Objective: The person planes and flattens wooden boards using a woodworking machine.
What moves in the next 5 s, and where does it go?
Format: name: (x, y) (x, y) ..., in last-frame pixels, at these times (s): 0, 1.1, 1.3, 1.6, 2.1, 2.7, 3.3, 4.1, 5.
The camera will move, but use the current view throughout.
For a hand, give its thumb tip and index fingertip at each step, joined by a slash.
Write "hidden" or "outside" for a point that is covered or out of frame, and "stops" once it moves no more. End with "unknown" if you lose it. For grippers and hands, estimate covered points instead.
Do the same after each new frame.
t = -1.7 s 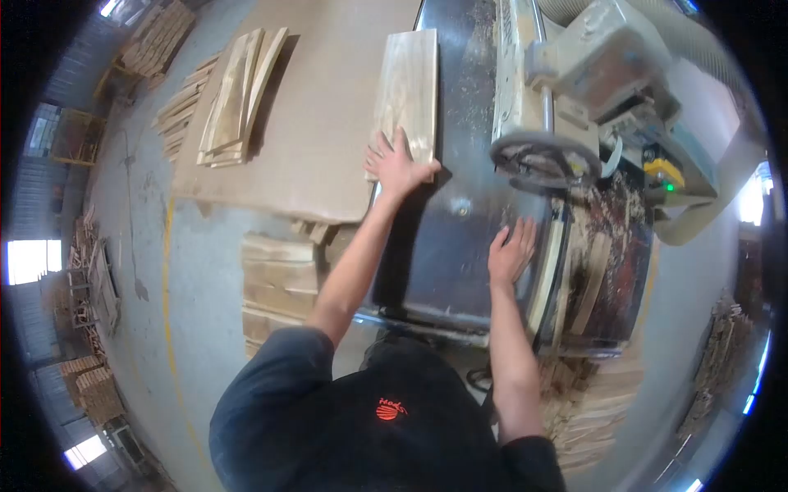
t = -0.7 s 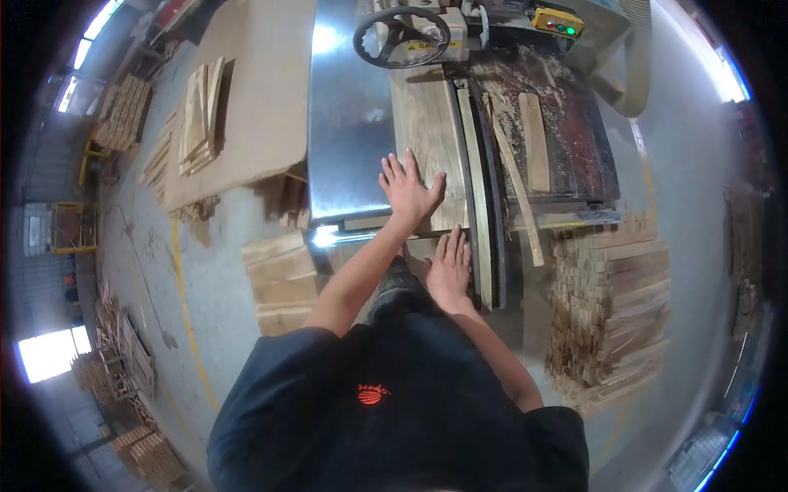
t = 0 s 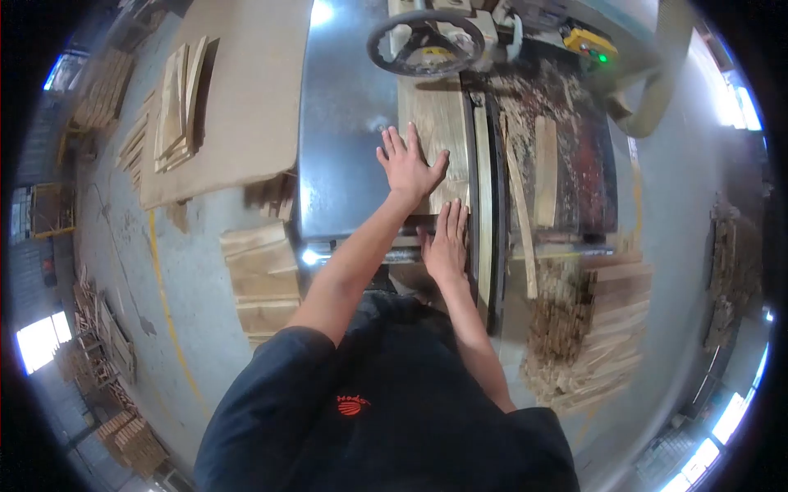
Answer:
straight-edged grey-tan board: (433, 135) (427, 96) (426, 89) hidden hidden hidden hidden hidden hidden
narrow rough-edged plank: hidden outside outside outside outside (398, 194) (471, 166) (398, 113) hidden
left hand: (444, 154)/(407, 123) (369, 160)/(371, 143) (372, 160)/(373, 146) (332, 94)/(324, 87) (345, 29)/(319, 27) (416, 215)/(378, 188) (463, 173)/(426, 140) (416, 141)/(398, 118) (163, 117)/(153, 142)
right hand: (421, 228)/(449, 203) (414, 128)/(450, 104) (418, 116)/(447, 94) (421, 173)/(429, 160) (427, 181)/(430, 173) (414, 266)/(414, 257) (427, 249)/(448, 226) (415, 162)/(445, 151) (429, 172)/(438, 157)

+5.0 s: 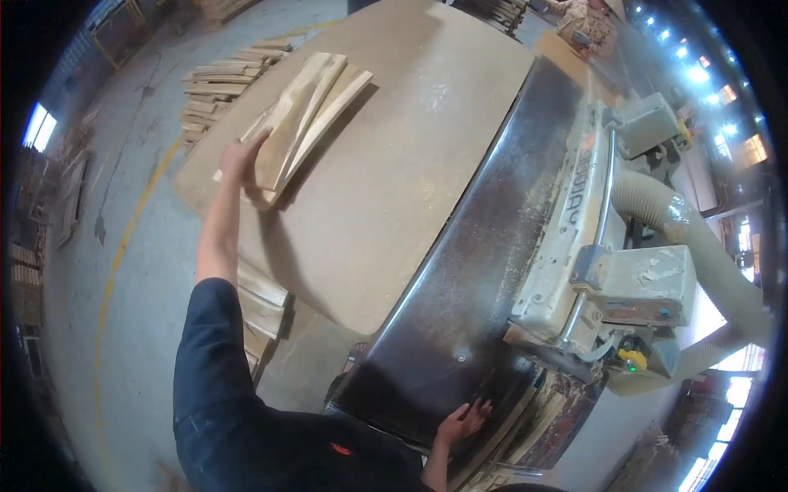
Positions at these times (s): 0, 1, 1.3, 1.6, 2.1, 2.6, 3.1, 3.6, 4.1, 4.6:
bark-edged board with dark grain: (291, 121) (298, 128) (298, 129) (334, 152) (374, 212) (371, 232) (398, 339) (417, 383) (435, 453) (404, 430)
wide tan board with white edge: hidden hidden hidden hidden (410, 191) (405, 241) (398, 294) stops
wide pale board with curved edge: (308, 123) (310, 137) (311, 138) (347, 162) (387, 219) (354, 222) stops
slim pale plank: (327, 123) (330, 126) (331, 122) (370, 138) (363, 144) (357, 150) stops
left hand: (268, 133)/(235, 140) (297, 123)/(286, 126) (298, 124)/(270, 119) (337, 160)/(299, 157) (350, 229)/(332, 229) (383, 280)/(356, 238) (401, 404)/(399, 381) (374, 411)/(355, 394) (392, 457)/(396, 458) (389, 460)/(400, 469)
right hand: (468, 406)/(481, 399) (466, 408)/(480, 402) (467, 407)/(483, 399) (468, 407)/(482, 399) (466, 407)/(481, 398) (458, 410)/(478, 403) (429, 440)/(446, 430) (407, 437)/(394, 421) outside outside

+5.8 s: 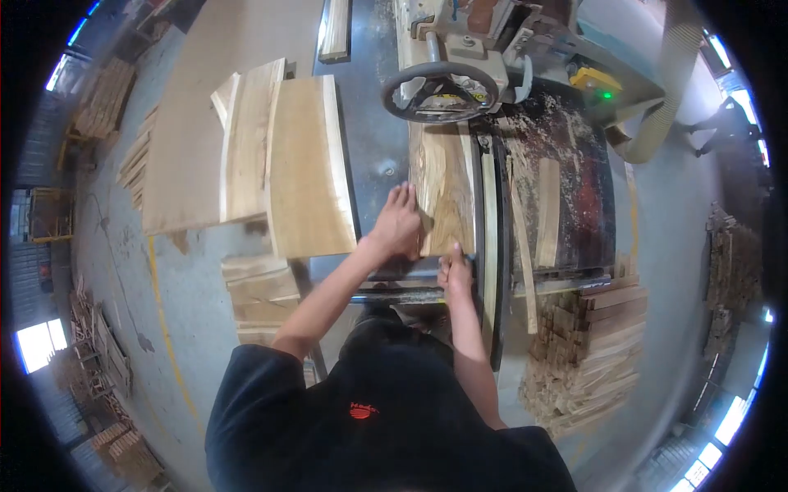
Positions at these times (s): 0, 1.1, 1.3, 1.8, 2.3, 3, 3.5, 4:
narrow rough-edged plank: (335, 27) (332, 49) (332, 120) (405, 279) (418, 293) (423, 306) (544, 405) (434, 286)
bark-edged board with dark grain: (443, 182) (436, 137) (434, 131) hidden hidden hidden hidden hidden
left hand: (411, 253)/(410, 215) (326, 99)/(350, 94) (344, 181)/(355, 174) (407, 295)/(398, 281) (420, 237)/(397, 222) (397, 250)/(386, 238) (467, 326)/(469, 280) (440, 278)/(408, 254)
right hand: (457, 239)/(444, 259) (456, 147)/(440, 161) (436, 162)/(420, 169) (425, 322)/(416, 320) (431, 332)/(425, 326) (435, 341)/(437, 330) (588, 408)/(630, 387) (431, 340)/(446, 311)

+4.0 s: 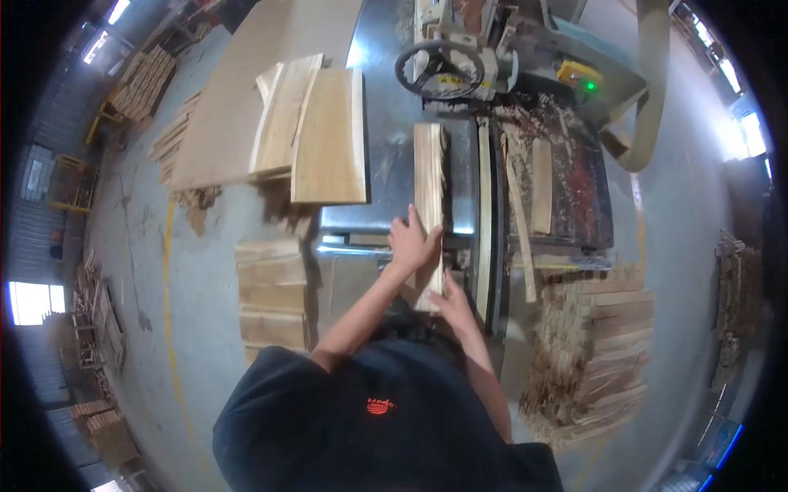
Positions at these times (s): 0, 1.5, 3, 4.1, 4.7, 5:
narrow rough-edged plank: (428, 212) (445, 119) hidden hidden hidden hidden
wide tan board with white edge: (330, 135) (330, 135) (398, 193) (407, 123) (394, 80) (391, 65)
left hand: (438, 224)/(411, 206) (436, 124)/(425, 110) (409, 235)/(388, 213) (417, 133)/(410, 121) (336, 79)/(318, 67) (386, 101)/(366, 83)
right hand: (427, 292)/(444, 269) (448, 169)/(455, 168) (425, 276)/(436, 266) (470, 173)/(458, 181) (465, 138)/(452, 147) (449, 137)/(441, 143)

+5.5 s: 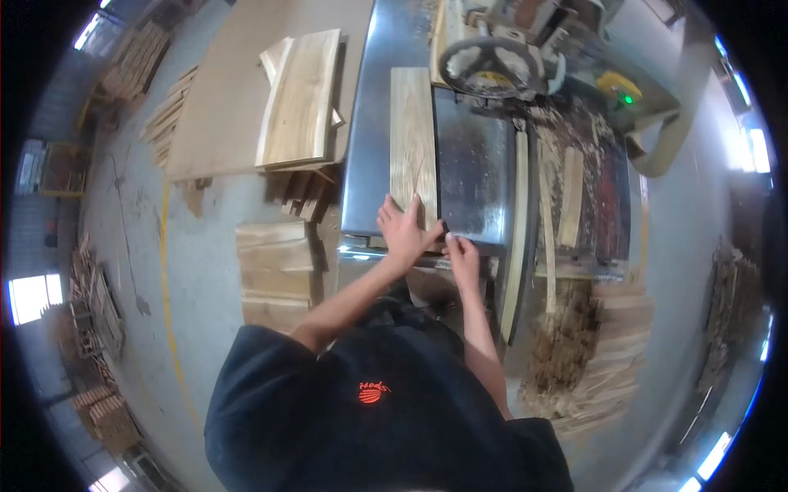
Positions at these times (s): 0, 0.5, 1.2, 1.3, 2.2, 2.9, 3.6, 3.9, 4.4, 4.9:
straight-edged grey-tan board: (414, 150) (491, 193) (488, 136) (490, 136) (489, 105) hidden hidden hidden hidden hidden
bark-edged board with dark grain: hidden (404, 30) (404, 30) (404, 30) (418, 92) (492, 182) (490, 140) (486, 132) (482, 116) hidden
left hand: (437, 222)/(416, 195) (491, 247)/(483, 237) (490, 146)/(485, 147) (468, 127)/(468, 128) (437, 156)/(417, 130) (476, 253)/(480, 230) (478, 191)/(481, 168) (464, 186)/(458, 157) (458, 177)/(454, 156) (456, 177)/(451, 157)
right hand: (451, 235)/(446, 241) (484, 271)/(469, 276) (494, 176)/(481, 176) (496, 171)/(485, 182) (476, 174)/(471, 173) (465, 292)/(483, 270) (461, 222)/(483, 197) (458, 199)/(487, 174) (455, 167)/(488, 139) (471, 167)/(478, 155)

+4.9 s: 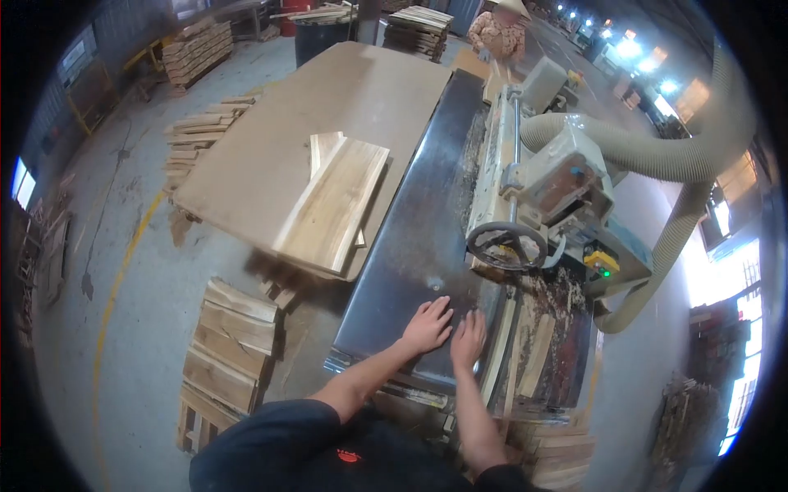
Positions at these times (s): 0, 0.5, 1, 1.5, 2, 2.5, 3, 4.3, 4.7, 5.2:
bark-edged board with dark grain: hidden hidden hidden hidden (469, 114) (459, 155) (449, 286) (483, 396) (486, 384) (501, 315)
right hand: (463, 321)/(471, 312) (455, 343)/(458, 335) (456, 343)/(459, 335) (456, 343)/(459, 335) (459, 344)/(461, 335) (463, 344)/(464, 337) (451, 367)/(452, 360) (432, 431)/(427, 424) (445, 422)/(434, 417) (468, 358)/(452, 364)

